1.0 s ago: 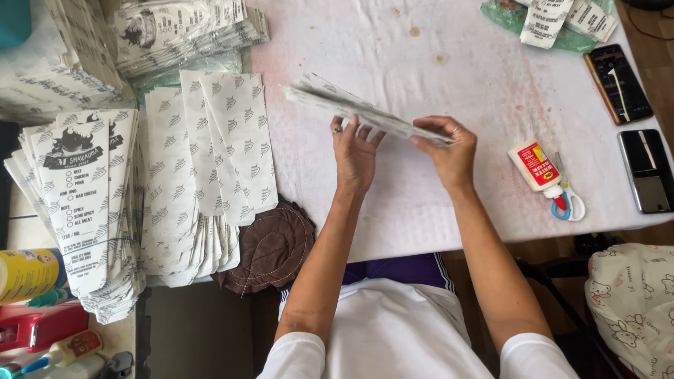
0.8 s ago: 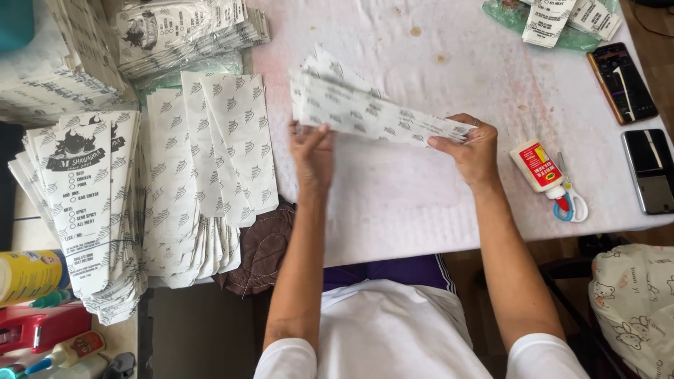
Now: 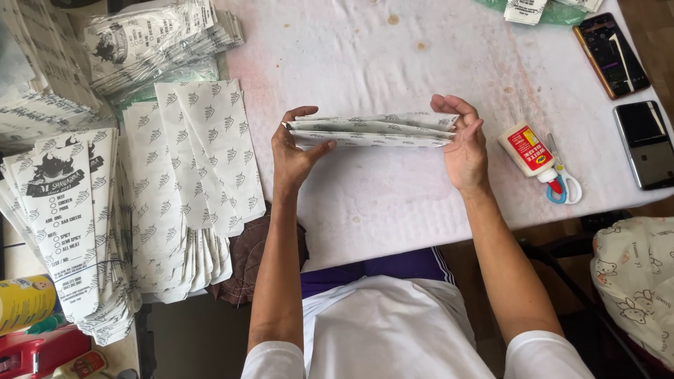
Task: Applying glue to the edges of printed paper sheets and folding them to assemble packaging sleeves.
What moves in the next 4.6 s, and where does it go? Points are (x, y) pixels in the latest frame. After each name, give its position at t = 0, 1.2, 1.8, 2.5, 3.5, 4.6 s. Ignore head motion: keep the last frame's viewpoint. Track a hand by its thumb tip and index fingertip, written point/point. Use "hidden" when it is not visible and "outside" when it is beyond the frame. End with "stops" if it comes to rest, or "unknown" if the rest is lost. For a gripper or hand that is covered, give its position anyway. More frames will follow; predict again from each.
bunch of folded printed paper sleeves: (371, 131) (371, 130) (370, 138) (386, 168) (413, 236) outside
left hand: (336, 146)/(314, 113) (335, 140)/(316, 111) (337, 138)/(321, 113) (332, 163)/(309, 118) (469, 225)/(461, 231) (206, 157)/(213, 160)
right hand: (486, 118)/(454, 95) (461, 119)/(466, 103) (436, 148)/(446, 128) (473, 163)/(501, 124) (482, 253)/(477, 206) outside

